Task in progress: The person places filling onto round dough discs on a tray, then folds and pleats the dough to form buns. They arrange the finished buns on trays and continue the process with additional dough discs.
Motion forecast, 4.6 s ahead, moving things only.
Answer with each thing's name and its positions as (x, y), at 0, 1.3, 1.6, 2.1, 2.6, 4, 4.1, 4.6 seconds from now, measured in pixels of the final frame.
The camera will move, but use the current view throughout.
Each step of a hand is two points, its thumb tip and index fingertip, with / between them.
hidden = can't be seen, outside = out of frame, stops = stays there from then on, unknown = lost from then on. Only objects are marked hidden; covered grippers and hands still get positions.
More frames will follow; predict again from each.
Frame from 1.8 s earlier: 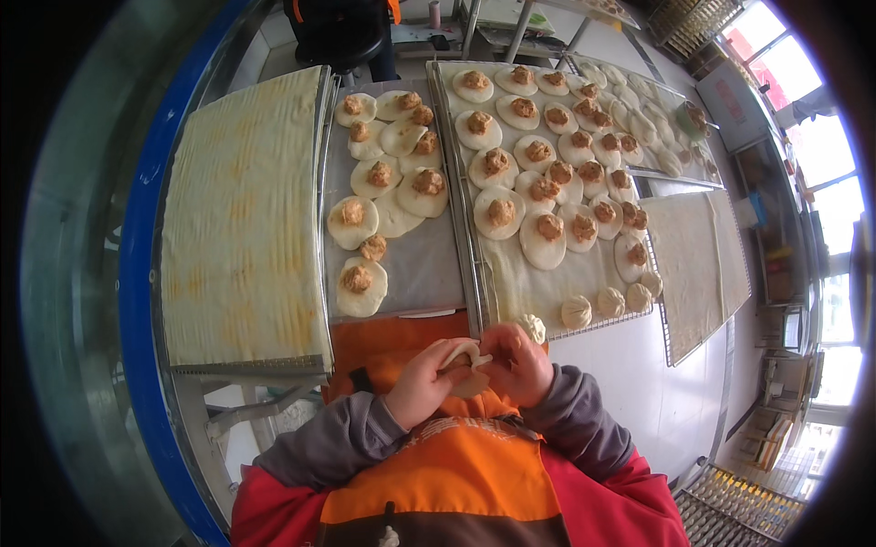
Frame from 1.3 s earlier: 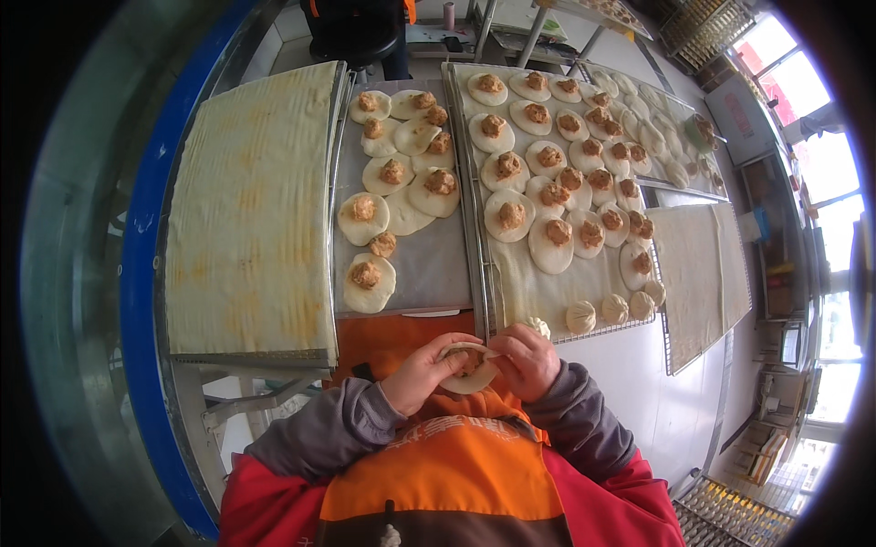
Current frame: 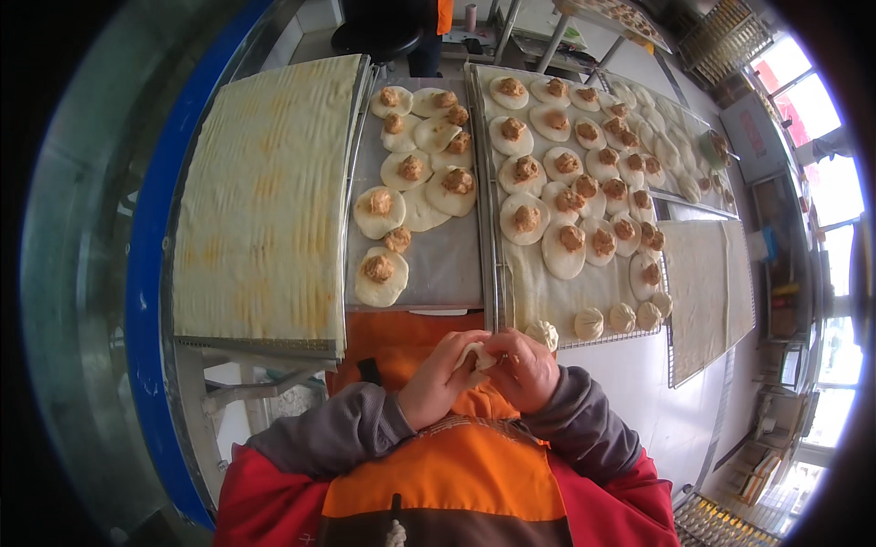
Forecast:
meat-filled dough bun: (475, 360) (469, 361) (466, 361) (461, 360) (459, 364) (545, 338) (564, 324) (540, 283)
left hand: (477, 364)/(485, 336) (462, 324)/(485, 341) (460, 331)/(480, 339) (449, 325)/(476, 343) (457, 343)/(470, 337) (511, 315)/(525, 308) (511, 313)/(522, 307) (525, 357)/(537, 329)
right hand: (493, 360)/(488, 346) (485, 358)/(484, 345) (486, 356)/(485, 348) (483, 365)/(482, 353) (485, 360)/(484, 356) (539, 362)/(552, 311) (558, 347)/(572, 300) (539, 304)/(540, 267)

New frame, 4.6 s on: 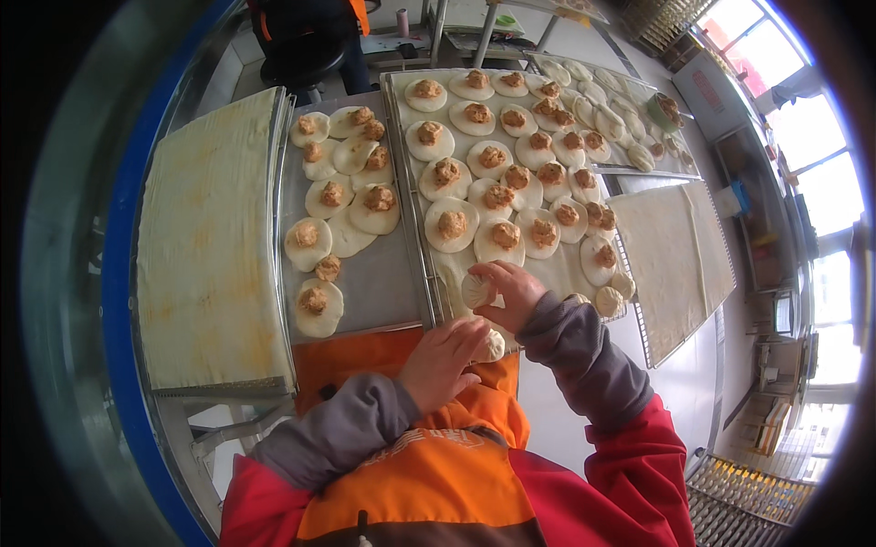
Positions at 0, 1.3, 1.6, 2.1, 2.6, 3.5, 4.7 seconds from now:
meat-filled dough bun: (478, 289) (458, 278) stops
meat-filled dough bun: (501, 242) (501, 242) (501, 242) (502, 247) (498, 248) (445, 306) (387, 385)
left hand: (474, 367)/(481, 337) (437, 321)/(439, 310) (451, 359)/(458, 346) (450, 358)/(457, 345) (472, 299)/(476, 271) (475, 350)/(464, 302) (396, 388)/(394, 370)
right hand: (481, 310)/(475, 272) (463, 298)/(457, 254) (503, 281)/(505, 243) (514, 237)/(513, 221) (500, 239)/(508, 221) (478, 320)/(458, 298) (409, 377)/(405, 368)

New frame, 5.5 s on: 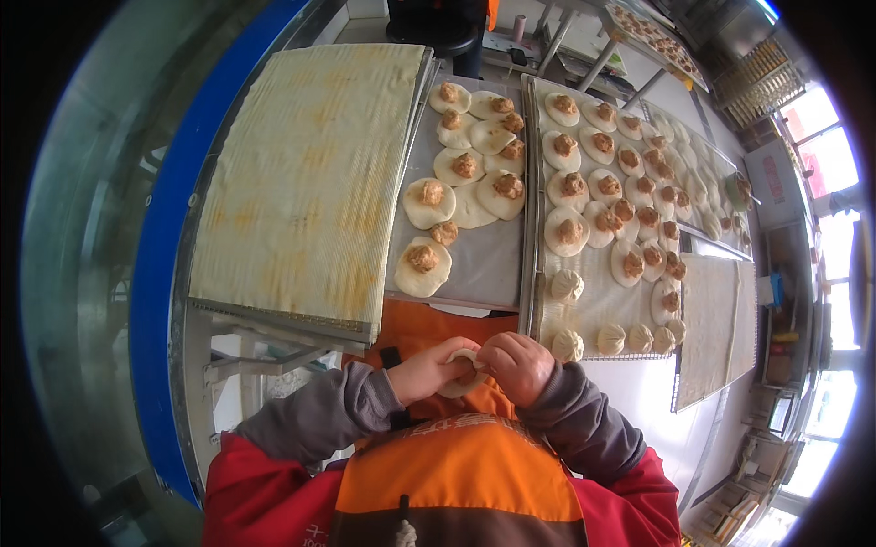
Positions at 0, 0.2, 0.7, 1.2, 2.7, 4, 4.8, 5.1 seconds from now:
meat-filled dough bun: (463, 372) (471, 368) (479, 371) (483, 357) (482, 353) (478, 352) (496, 271) (496, 267)
left hand: (475, 366)/(485, 353) (477, 354)/(490, 340) (477, 363)/(492, 342) (486, 356)/(498, 337) (477, 324)/(495, 334) (465, 319)/(493, 338) (446, 237)/(450, 220) (442, 240)/(449, 238)
right hand: (486, 369)/(483, 358) (487, 360)/(490, 349) (495, 364)/(494, 350) (498, 353)/(496, 341) (505, 356)/(503, 345) (490, 364)/(497, 350) (498, 282)/(496, 241) (537, 291)/(535, 256)

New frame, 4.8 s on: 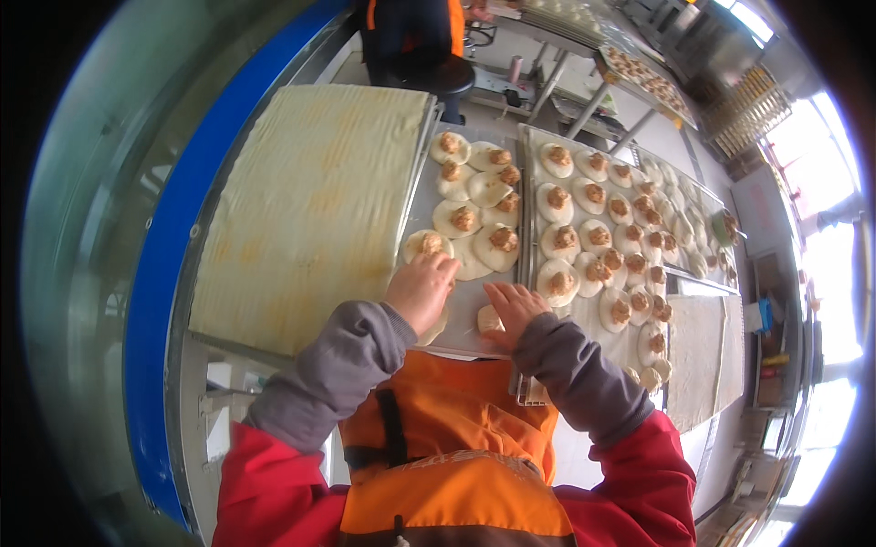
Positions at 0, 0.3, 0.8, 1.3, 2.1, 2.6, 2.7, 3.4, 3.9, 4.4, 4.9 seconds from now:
lump of meat filling: (449, 283) (439, 281) (423, 279) (407, 276) (575, 323) (548, 393) (537, 396) (485, 407) (488, 403) (467, 400) (471, 408)
round dough disc: hidden hidden hidden (679, 223) (603, 352) (542, 387) (532, 388) (487, 406) (487, 407) (467, 403) (474, 412)
left hand: (444, 289)/(448, 272) (439, 290)/(446, 288) (418, 294)/(427, 285) (383, 267)/(399, 277) (578, 325)/(576, 299) (541, 396)/(567, 363) (534, 398)/(555, 353) (482, 386)/(490, 375) (469, 390)/(479, 385) (479, 404)/(474, 387) (480, 412)/(481, 398)
right hand: (491, 330)/(490, 291) (529, 339)/(528, 306) (676, 271)/(677, 266) (677, 227)/(680, 230) (614, 359)/(614, 349) (555, 374)/(536, 357) (551, 370)/(516, 350) (504, 395)/(496, 385) (511, 391)/(503, 386) (486, 403)/(485, 396) (499, 408)/(497, 395)

